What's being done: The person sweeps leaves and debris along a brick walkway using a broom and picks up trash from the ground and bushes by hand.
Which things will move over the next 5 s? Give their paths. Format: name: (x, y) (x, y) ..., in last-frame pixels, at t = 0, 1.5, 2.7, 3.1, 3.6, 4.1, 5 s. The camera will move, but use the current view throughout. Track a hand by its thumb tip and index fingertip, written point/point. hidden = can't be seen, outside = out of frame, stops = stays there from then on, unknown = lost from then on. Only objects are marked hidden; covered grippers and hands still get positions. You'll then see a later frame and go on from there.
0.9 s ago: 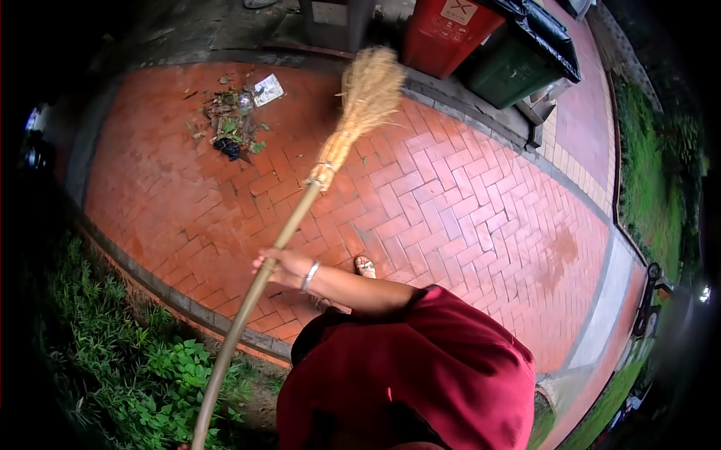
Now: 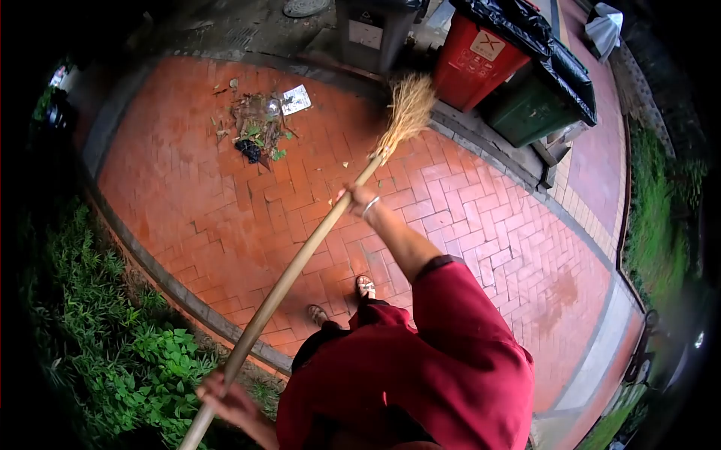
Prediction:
straw broom with bamboo handle: (340, 207) (166, 252) (105, 172) (107, 190) (107, 118) (101, 121) (98, 96)
pile of leaves and twigs: (258, 124) (258, 124) (258, 124) (258, 124) (136, 86) (133, 77) (120, 72)
left hand: (201, 395)/(214, 395) (96, 272)/(97, 272) (57, 210)/(58, 212) (73, 164)/(72, 167) (60, 141)/(61, 144) (63, 127)/(63, 129) (56, 117)/(57, 115)
right hand: (345, 184)/(340, 190) (218, 238)/(216, 242) (128, 166)/(127, 167) (151, 206)/(150, 205) (136, 117)/(134, 118) (113, 120)/(112, 121) (118, 94)/(116, 95)

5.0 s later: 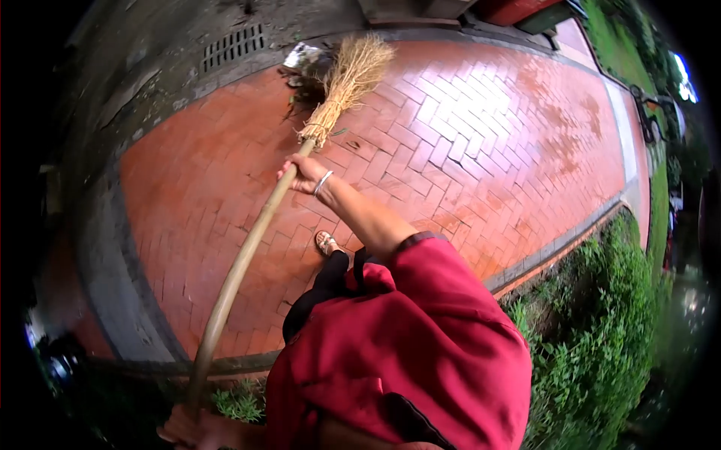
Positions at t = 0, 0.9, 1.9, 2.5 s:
straw broom with bamboo handle: (281, 189) (219, 261) (542, 151) (613, 156)
left hand: (178, 442)/(171, 432) outside (294, 110)/(300, 99) (487, 58)/(498, 66)
right hand: (288, 157)/(288, 163) (232, 229)/(230, 237) (549, 147)/(548, 147) (653, 178)/(638, 158)

